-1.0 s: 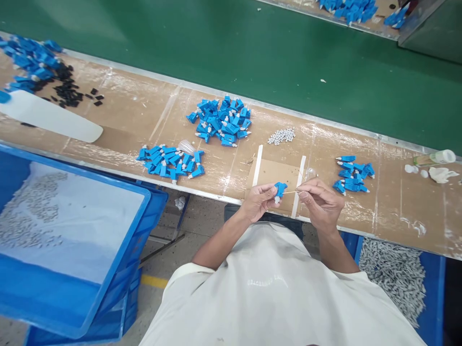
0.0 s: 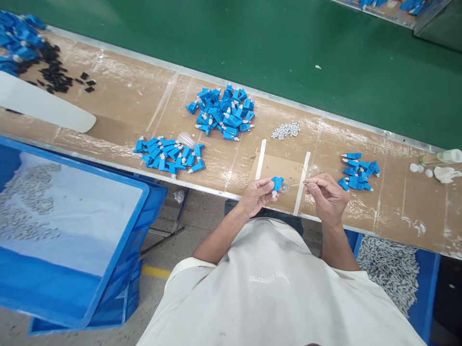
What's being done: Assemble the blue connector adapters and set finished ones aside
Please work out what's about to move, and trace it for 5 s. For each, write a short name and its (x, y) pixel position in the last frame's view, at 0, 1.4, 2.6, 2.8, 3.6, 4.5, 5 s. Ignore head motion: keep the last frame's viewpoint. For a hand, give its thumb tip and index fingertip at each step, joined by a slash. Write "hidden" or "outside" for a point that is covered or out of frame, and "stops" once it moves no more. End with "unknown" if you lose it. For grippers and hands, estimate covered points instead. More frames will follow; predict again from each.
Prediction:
blue connector adapter: (277, 185) (269, 179) (268, 184) (270, 188) (269, 193) (272, 193) (236, 119)
left hand: (277, 183)/(278, 184) (269, 178)/(270, 176) (269, 185)/(272, 179) (274, 179)/(270, 186) (270, 185)/(269, 190) (277, 190)/(271, 186) (238, 112)/(237, 113)
right hand: (306, 184)/(301, 183) (283, 142)/(284, 146) (275, 187)/(275, 190) (277, 188)/(276, 191) (273, 193)/(267, 197) (274, 202)/(263, 188) (287, 194)/(277, 181)

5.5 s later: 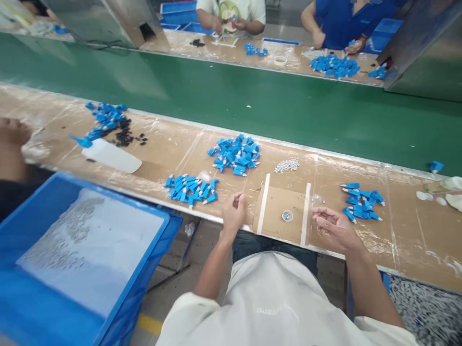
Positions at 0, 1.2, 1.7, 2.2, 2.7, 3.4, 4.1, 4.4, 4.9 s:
blue connector adapter: (435, 166) (371, 165) (400, 250) outside outside (259, 211) (257, 206) (269, 208) (278, 216)
right hand: (312, 218)/(306, 212) (345, 166)/(345, 162) (333, 224)/(319, 208) (335, 293)/(319, 255) (307, 288)/(302, 264) (283, 212)/(282, 208) (287, 214)/(283, 212) (300, 209)/(297, 207) (300, 218)/(295, 215)

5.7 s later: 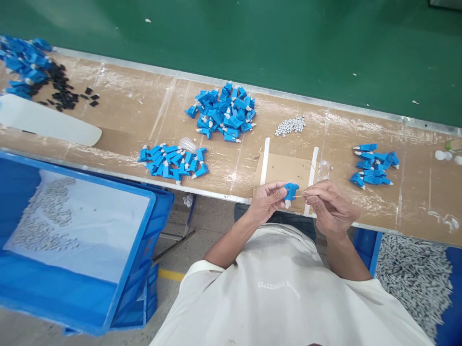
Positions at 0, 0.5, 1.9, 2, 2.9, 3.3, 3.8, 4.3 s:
blue connector adapter: (291, 191) (290, 192) (273, 183) (271, 185) (284, 177) (287, 182) (294, 187) (293, 188)
left hand: (287, 190)/(291, 187) (286, 190)/(292, 187) (270, 183)/(274, 181) (269, 184)/(274, 181) (279, 179)/(287, 165) (283, 177)/(290, 173) (294, 177)/(291, 183) (291, 180)/(292, 184)
right hand: (307, 197)/(302, 193) (307, 198)/(300, 196) (288, 137)/(285, 143) (288, 140)/(287, 145) (302, 184)/(299, 180) (298, 186)/(297, 182) (302, 189)/(297, 188) (301, 190)/(295, 191)

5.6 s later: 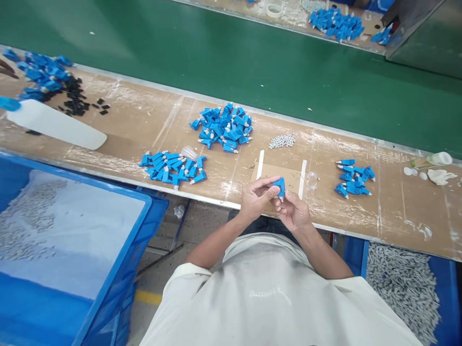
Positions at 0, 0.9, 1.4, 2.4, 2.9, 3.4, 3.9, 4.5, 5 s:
blue connector adapter: (279, 187) (230, 119) hidden hidden hidden hidden hidden hidden hidden
blue connector adapter: hidden hidden hidden (338, 164) (265, 178) (260, 185) (269, 191) (278, 199) (278, 201)
thin applicator stick: hidden hidden hidden hidden (297, 185) (287, 191) (292, 189) (294, 194) (290, 194)
left hand: (284, 188)/(282, 179) (239, 121)/(238, 121) (242, 148)/(237, 148) (313, 189)/(308, 183) (273, 177)/(268, 175) (264, 181)/(262, 179) (268, 184)/(272, 184) (278, 193)/(279, 195) (279, 194)/(279, 196)
right hand: (284, 191)/(279, 198) (333, 231)/(308, 225) (370, 192)/(363, 194) (336, 167)/(336, 157) (299, 188)/(298, 182) (285, 190)/(283, 191) (293, 188)/(290, 191) (306, 196)/(301, 194) (297, 196)/(293, 193)

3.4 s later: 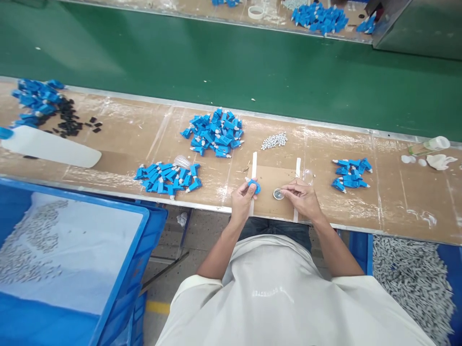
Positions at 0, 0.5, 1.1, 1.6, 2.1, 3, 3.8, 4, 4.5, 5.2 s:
blue connector adapter: (254, 187) (263, 192) (272, 199) (272, 201) (272, 202) (260, 197) (258, 190) (259, 191) (258, 188) (271, 190)
small white insert: hidden hidden hidden hidden hidden hidden hidden hidden (281, 164) (279, 183)
left hand: (257, 183)/(257, 181) (260, 186)/(266, 186) (271, 194)/(273, 196) (272, 195)/(274, 196) (272, 195)/(275, 196) (263, 190)/(261, 190) (258, 185)/(258, 185) (259, 185)/(259, 185) (260, 182)/(259, 183) (267, 184)/(268, 183)
right hand: (280, 190)/(278, 191) (287, 187)/(284, 190) (298, 194)/(293, 193) (290, 196)/(285, 193) (288, 198)/(280, 198) (287, 189)/(282, 190) (267, 148)/(265, 152) (265, 148)/(265, 153) (281, 162)/(282, 162) (280, 183)/(280, 182)

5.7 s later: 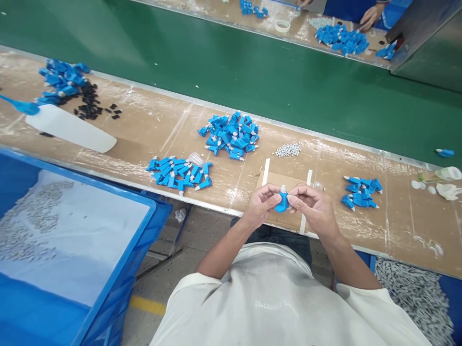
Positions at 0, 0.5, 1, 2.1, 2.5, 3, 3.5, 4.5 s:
left hand: (282, 196)/(279, 194) (281, 196)/(279, 192) (282, 200)/(278, 200) (233, 139)/(232, 139) (251, 193)/(253, 196) (253, 193)/(256, 194) (254, 194)/(256, 196) (254, 196)/(253, 197)
right hand: (288, 198)/(287, 198) (285, 198)/(288, 195) (287, 202)/(283, 192) (313, 195)/(308, 190) (337, 161)/(337, 161) (276, 154)/(274, 158) (286, 145)/(284, 149) (385, 143)/(386, 140)

